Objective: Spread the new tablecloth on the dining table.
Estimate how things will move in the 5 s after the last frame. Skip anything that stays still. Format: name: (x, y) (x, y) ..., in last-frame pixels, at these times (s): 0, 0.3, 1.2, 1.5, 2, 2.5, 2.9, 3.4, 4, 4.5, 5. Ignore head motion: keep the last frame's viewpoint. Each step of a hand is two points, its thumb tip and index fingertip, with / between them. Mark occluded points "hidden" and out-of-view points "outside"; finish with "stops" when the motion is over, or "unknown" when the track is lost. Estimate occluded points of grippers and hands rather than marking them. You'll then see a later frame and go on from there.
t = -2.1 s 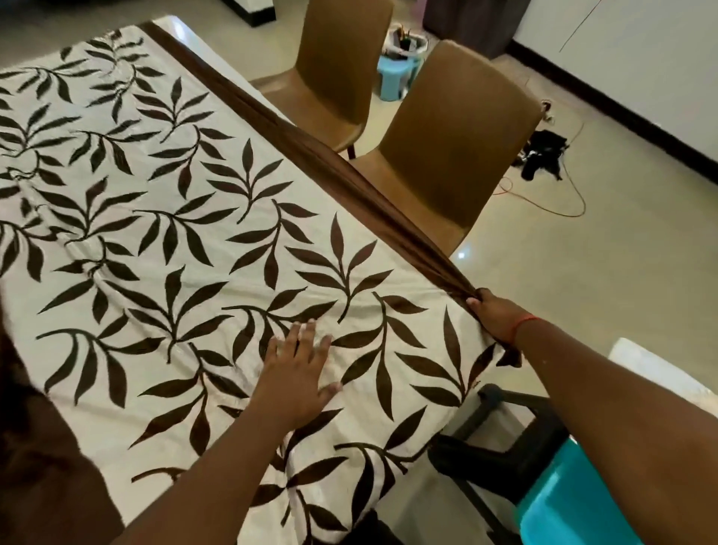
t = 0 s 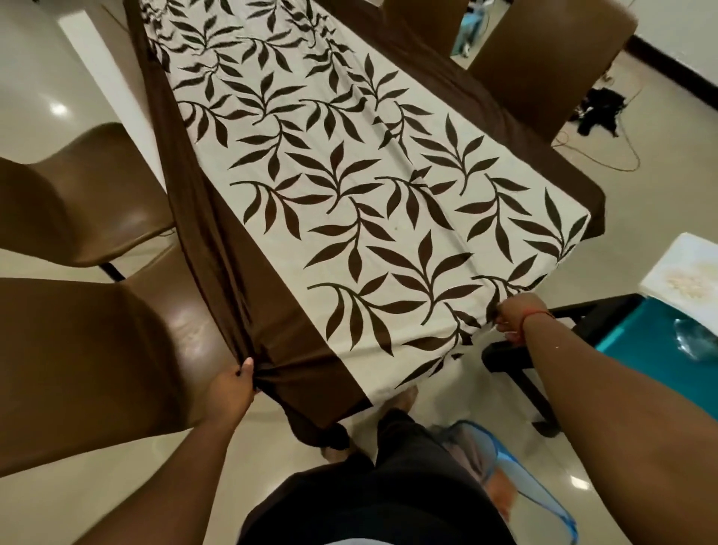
brown and cream leaf-print tablecloth: (331, 180) (327, 168) (316, 112) (316, 112) (316, 112) (316, 112) (316, 112) (316, 112) (316, 112) (286, 80) (254, 39)
left hand: (248, 357)/(251, 380) (305, 394)/(302, 407) (230, 333)/(215, 327) (87, 321)/(51, 292) outside outside outside outside outside outside outside/(139, 5)
right hand: (498, 309)/(497, 309) (491, 301)/(487, 308) (363, 234)/(375, 220) (138, 262)/(152, 223) outside outside outside outside outside outside outside

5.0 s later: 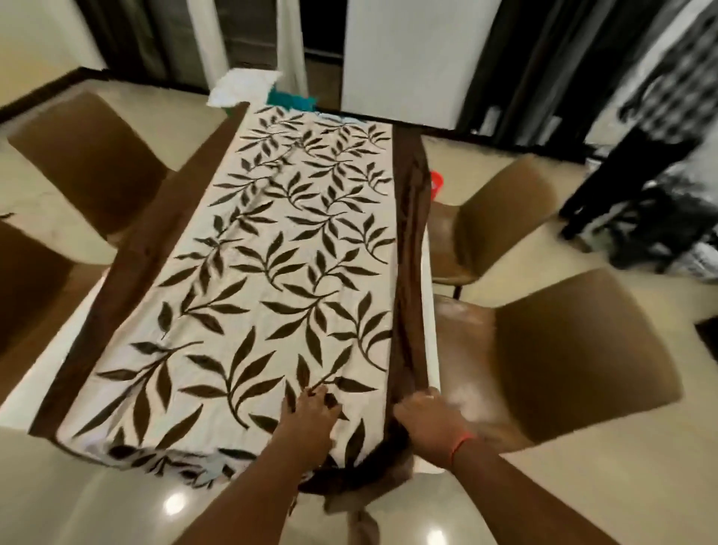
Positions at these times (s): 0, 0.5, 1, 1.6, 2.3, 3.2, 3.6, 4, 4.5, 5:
brown and cream leaf-print tablecloth: (286, 253) (296, 247) (318, 259) (234, 230) (178, 217) (192, 227) (178, 227) (173, 230) (177, 228) (179, 232)
left hand: (335, 435)/(339, 396) (342, 450)/(349, 408) (259, 442)/(249, 402) (52, 410)/(52, 409) outside (37, 366)/(55, 375) (5, 409)/outside outside (13, 354)/(14, 374) outside
right hand: (416, 430)/(406, 425) (451, 467)/(457, 448) (379, 399)/(386, 367) (138, 388)/(158, 362) (43, 361)/(60, 340) (119, 395)/(144, 360) (111, 396)/(141, 363) (107, 396)/(139, 366) (99, 408)/(131, 372) (102, 398)/(132, 372)

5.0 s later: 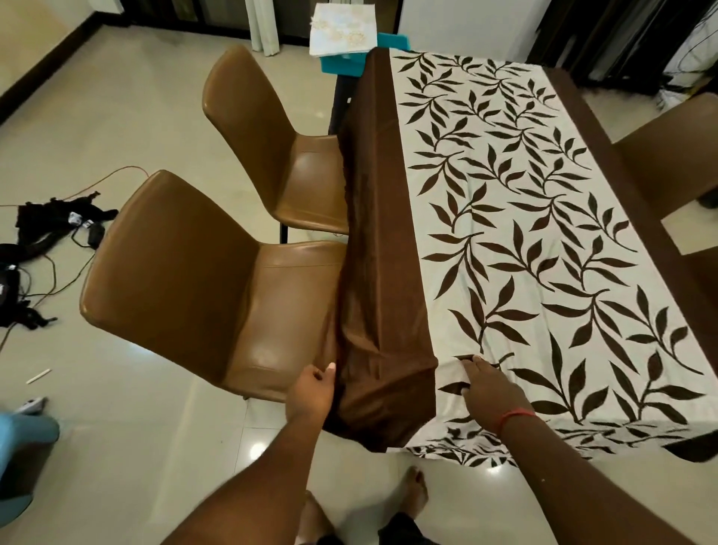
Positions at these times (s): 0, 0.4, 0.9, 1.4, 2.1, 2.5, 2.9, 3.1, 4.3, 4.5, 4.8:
brown and cream leaf-print tablecloth: (505, 214) (514, 213) (491, 205) (467, 198) (456, 190) (458, 197) (474, 259) (483, 244) (494, 233) (490, 238) (484, 255)
left hand: (332, 364)/(326, 382) (400, 340)/(388, 311) (470, 266)/(450, 240) (465, 186)/(442, 168) (456, 150)/(437, 135) (459, 149)/(444, 131) (467, 238)/(451, 216) (480, 273)/(457, 248) (515, 368)/(487, 333) (509, 351)/(481, 317) (502, 315)/(476, 285)
right hand: (466, 386)/(465, 358) (522, 356)/(530, 332) (594, 272)/(604, 251) (578, 189)/(585, 177) (562, 156)/(569, 146) (563, 153)/(572, 140) (596, 243)/(600, 230) (613, 281)/(615, 266) (628, 363)/(628, 333) (619, 345)/(622, 317) (605, 313)/(610, 288)

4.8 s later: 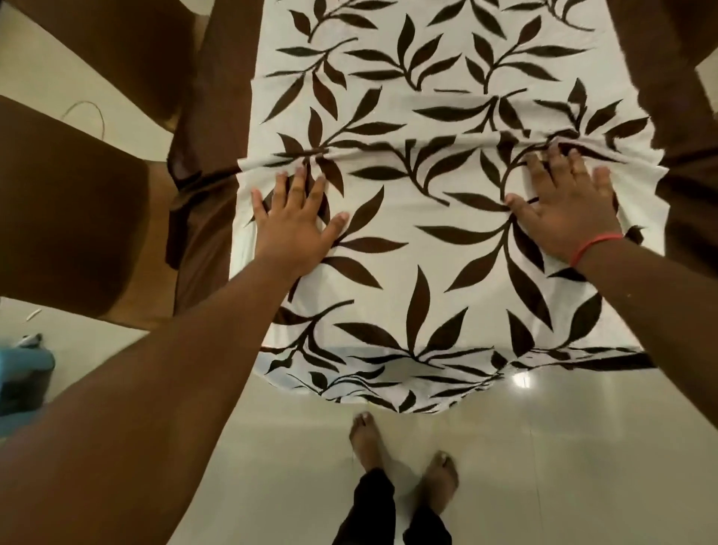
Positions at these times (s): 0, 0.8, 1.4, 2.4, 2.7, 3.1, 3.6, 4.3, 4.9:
brown and cream leaf-print tablecloth: (432, 146) (427, 100) (413, 54) stops
left hand: (343, 212)/(320, 174) (329, 194)/(310, 158) (320, 38)/(297, 17) (319, 72)/(301, 40) (292, 74)/(247, 17) outside outside outside outside
right hand: (512, 194)/(535, 156) (544, 170)/(562, 129) (542, 23)/(567, 3) (520, 38)/(542, 9) (472, 25)/outside outside outside outside outside

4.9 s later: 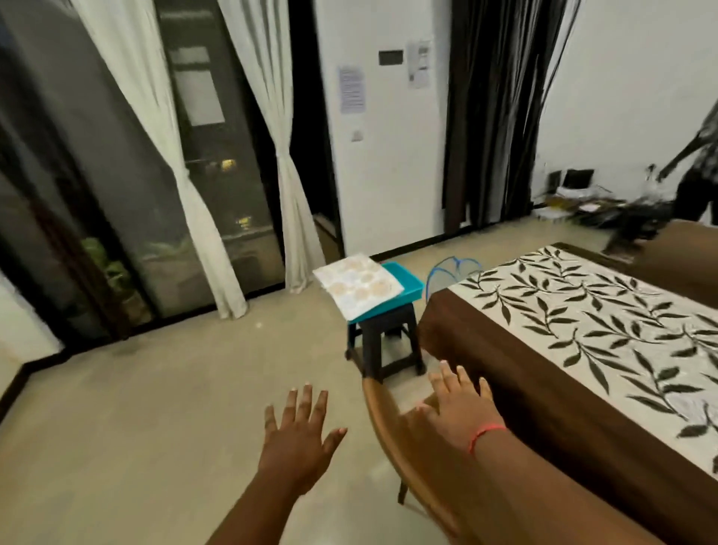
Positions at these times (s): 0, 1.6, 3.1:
left hand: (343, 426)/(324, 384) (469, 281)/(469, 279) (475, 281)/(484, 283)
right hand: (419, 398)/(430, 364) (476, 309)/(502, 313) (485, 291)/(504, 302)

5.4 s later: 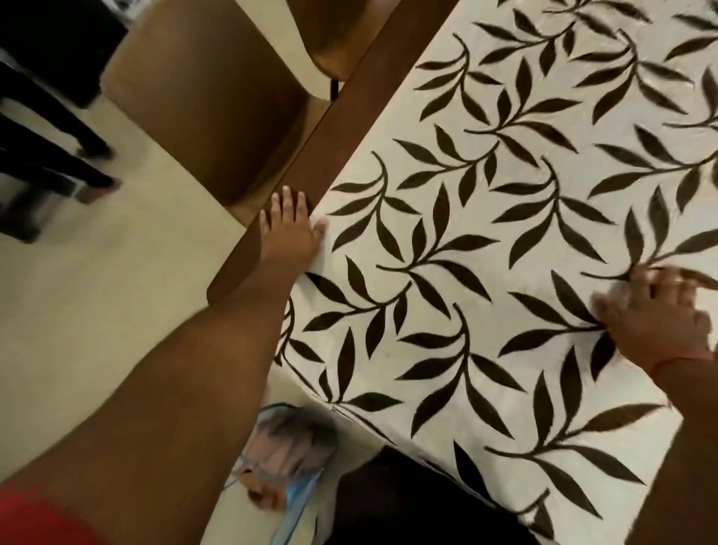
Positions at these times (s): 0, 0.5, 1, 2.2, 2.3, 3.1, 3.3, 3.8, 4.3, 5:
brown and cream leaf-print tablecloth: (527, 225) (440, 250) (457, 65) stops
left hand: (321, 220)/(299, 199) (321, 299)/(294, 271) (304, 316)/(283, 280) (622, 384)/(562, 355) (635, 403)/(586, 368) unknown

